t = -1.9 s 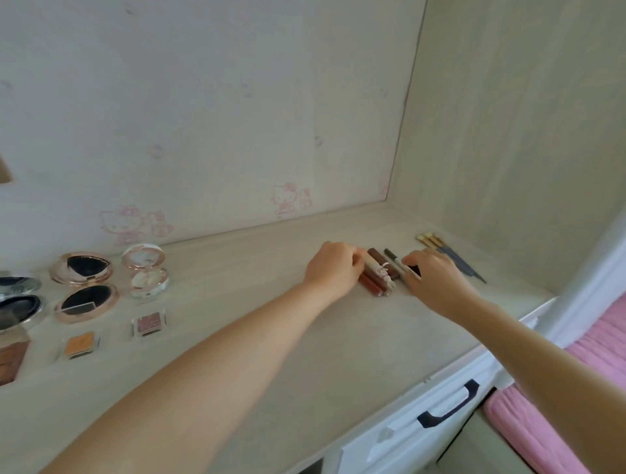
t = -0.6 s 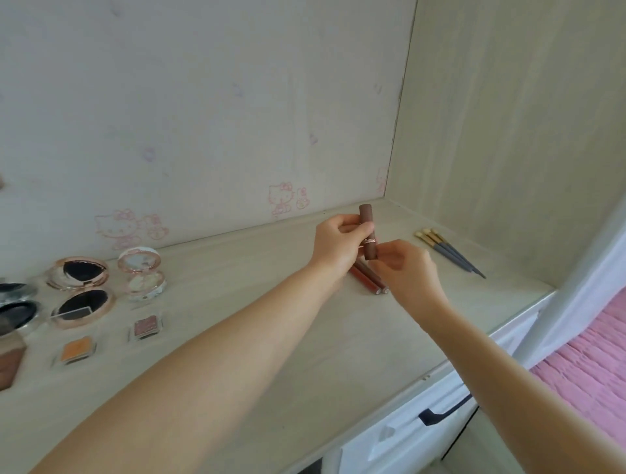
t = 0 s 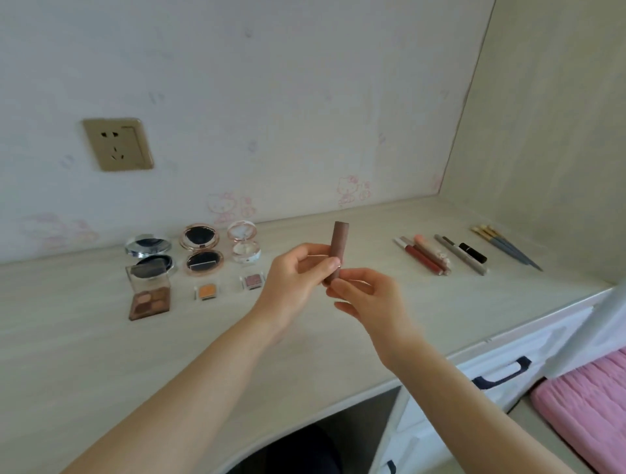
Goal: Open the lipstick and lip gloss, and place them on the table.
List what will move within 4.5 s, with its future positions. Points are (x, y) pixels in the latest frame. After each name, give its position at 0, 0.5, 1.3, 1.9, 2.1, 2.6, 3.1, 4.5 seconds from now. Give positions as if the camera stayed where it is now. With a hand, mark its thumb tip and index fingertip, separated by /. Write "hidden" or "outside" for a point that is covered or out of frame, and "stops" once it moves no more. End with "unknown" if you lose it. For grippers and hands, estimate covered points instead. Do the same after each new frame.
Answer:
brown and rose-gold lipstick: (335, 262) (244, 296) (207, 330) (210, 335) (203, 339) (200, 327) (198, 310) (277, 231)
brown lipstick cap: (339, 240) (261, 284) (225, 325) (226, 326) (224, 328) (238, 311) (257, 304) (295, 234)
left hand: (335, 261)/(337, 253) (250, 305)/(249, 289) (217, 336)/(212, 325) (226, 337)/(212, 335) (222, 341)/(213, 334) (219, 332)/(204, 325) (204, 318)/(202, 325) (274, 234)/(277, 228)
right hand: (335, 283)/(334, 278) (264, 289)/(270, 274) (229, 323)/(226, 317) (228, 329)/(219, 322) (227, 329)/(219, 322) (244, 311)/(239, 305) (257, 301)/(249, 285) (297, 237)/(295, 225)

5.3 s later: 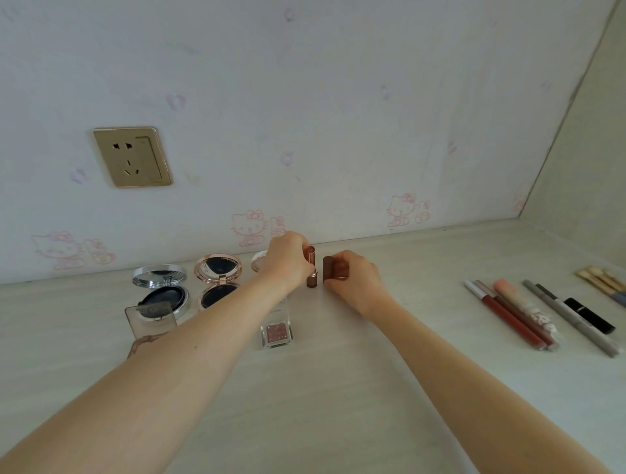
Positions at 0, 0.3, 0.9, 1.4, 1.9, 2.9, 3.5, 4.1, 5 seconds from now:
black lipstick: (589, 315) (589, 315) (589, 315) (589, 315) (595, 316) (594, 276) (459, 312) (284, 387) (242, 405)
black lipstick cap: (600, 323) (600, 323) (600, 323) (601, 323) (603, 324) (612, 283) (486, 310) (297, 378) (261, 391)
left hand: (306, 268)/(310, 261) (309, 271)/(310, 254) (334, 277)/(334, 263) (493, 331)/(488, 318) (575, 300)/(567, 293) (589, 279)/(593, 273) (465, 317)/(466, 312) (288, 391)/(294, 386) (251, 409)/(254, 397)
right hand: (330, 281)/(328, 262) (333, 282)/(338, 258) (415, 309)/(412, 286) (586, 353)/(572, 326) (618, 319)/(621, 311) outside (509, 289)/(481, 321) (307, 362)/(296, 366) (257, 398)/(261, 388)

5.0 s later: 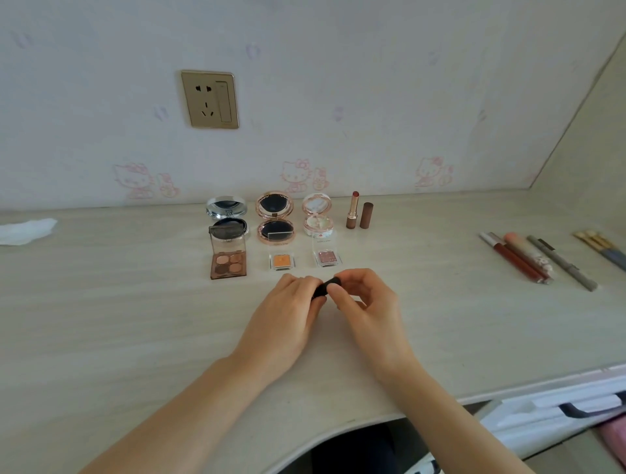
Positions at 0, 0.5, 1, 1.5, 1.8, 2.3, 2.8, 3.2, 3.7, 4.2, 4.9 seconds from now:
black lipstick: (320, 290) (317, 294) (312, 289) (305, 282) (317, 271) (385, 219) (362, 222) (361, 230) stops
black lipstick cap: (332, 283) (330, 287) (356, 282) (356, 286) (375, 283) (414, 229) (377, 227) (374, 231) stops
left hand: (325, 294)/(323, 290) (333, 302)/(314, 305) (322, 291)/(311, 289) (299, 274)/(318, 280) (316, 275)/(328, 273) (384, 221)/(387, 222) (359, 219)/(367, 215) (358, 231)/(363, 225) (356, 229)/(363, 221) (347, 212)/(350, 208) (447, 255)/(451, 249)
right hand: (331, 286)/(333, 280) (333, 287)/(332, 282) (367, 279)/(362, 268) (362, 279)/(356, 270) (379, 276)/(376, 264) (411, 227)/(415, 221) (377, 231)/(377, 224) (375, 234)/(373, 227) (373, 232)/(372, 225) (392, 234)/(391, 226) (513, 280)/(504, 270)

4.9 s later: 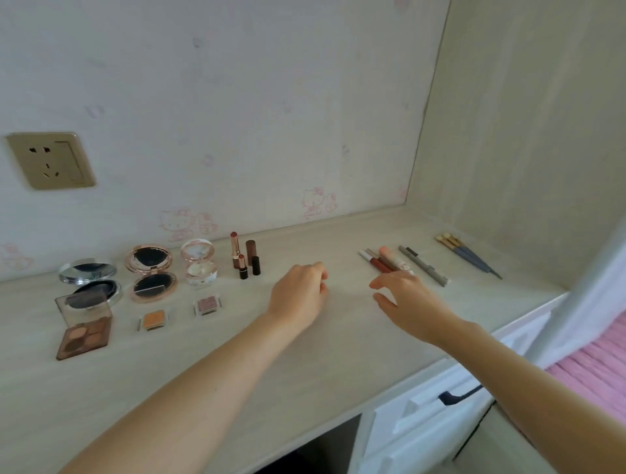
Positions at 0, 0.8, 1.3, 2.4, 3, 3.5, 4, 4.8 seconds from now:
pink lip gloss with white bunny cap: (395, 261) (397, 250) (398, 243) (218, 267) (171, 327) (172, 341) stops
left hand: (319, 279)/(324, 273) (386, 245)/(380, 241) (383, 226)/(380, 219) (195, 284)/(194, 279) (159, 351)/(157, 339) (171, 367)/(167, 346) (167, 360)/(170, 342) (163, 360)/(165, 345)
right hand: (373, 292)/(368, 284) (405, 263)/(415, 276) (414, 247)/(416, 254) (237, 247)/(234, 246) (171, 308)/(180, 300) (150, 339)/(171, 326) (163, 332)/(174, 323) (166, 335)/(178, 311)

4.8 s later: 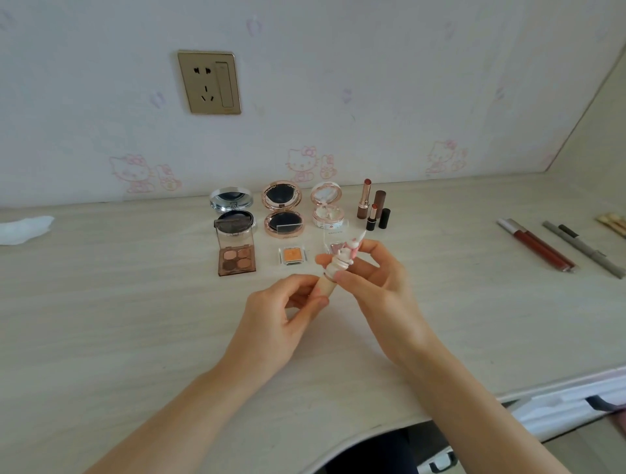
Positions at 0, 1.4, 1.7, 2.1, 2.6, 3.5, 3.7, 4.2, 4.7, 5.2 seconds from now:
pink lip gloss with white bunny cap: (332, 276) (324, 276) (323, 274) (329, 275) (333, 273) (396, 269) (393, 265) (380, 263) stops
left hand: (325, 297)/(325, 282) (317, 287)/(320, 280) (318, 286)/(312, 278) (320, 290)/(314, 280) (322, 296)/(317, 287) (408, 312)/(408, 300) (407, 298)/(414, 290) (398, 289)/(404, 282) (398, 289)/(404, 285) (400, 287)/(404, 278)
right hand: (332, 273)/(340, 251) (333, 268)/(333, 249) (334, 270)/(341, 242) (350, 259)/(355, 237) (351, 254)/(350, 244) (391, 244)/(388, 238) (384, 243)/(382, 237) (368, 244)/(370, 242) (364, 242)/(367, 244) (382, 234)/(381, 244)

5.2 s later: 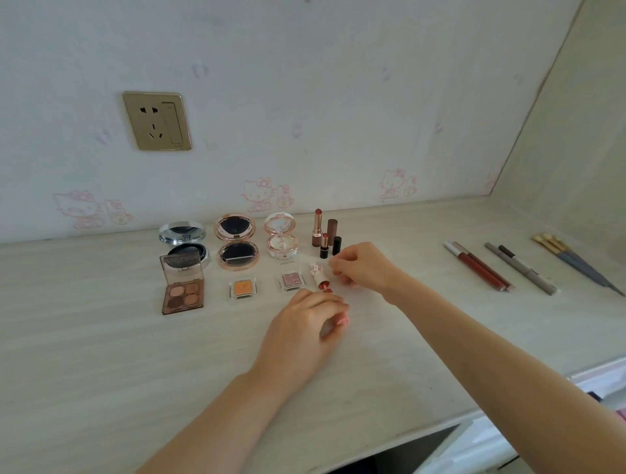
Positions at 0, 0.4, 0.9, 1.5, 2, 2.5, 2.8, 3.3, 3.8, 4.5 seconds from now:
red lip gloss with white lettering: (475, 267) (475, 267) (475, 267) (469, 261) (458, 268) (435, 265) (407, 270) (299, 270) (246, 273) (251, 299)
left hand: (345, 316)/(349, 307) (361, 312)/(372, 299) (443, 282)/(449, 275) (433, 249)/(449, 239) (432, 254)/(438, 247) (403, 262)/(404, 251) (370, 262)/(368, 246) (285, 268)/(294, 261) (251, 278)/(256, 266) (242, 320)/(233, 296)
right hand: (331, 263)/(331, 273) (393, 292)/(386, 279) (485, 295)/(477, 284) (492, 277)/(489, 270) (484, 276)/(477, 269) (466, 281)/(463, 273) (439, 291)/(434, 282) (328, 307)/(329, 296) (272, 314)/(272, 307) (278, 269)/(278, 281)

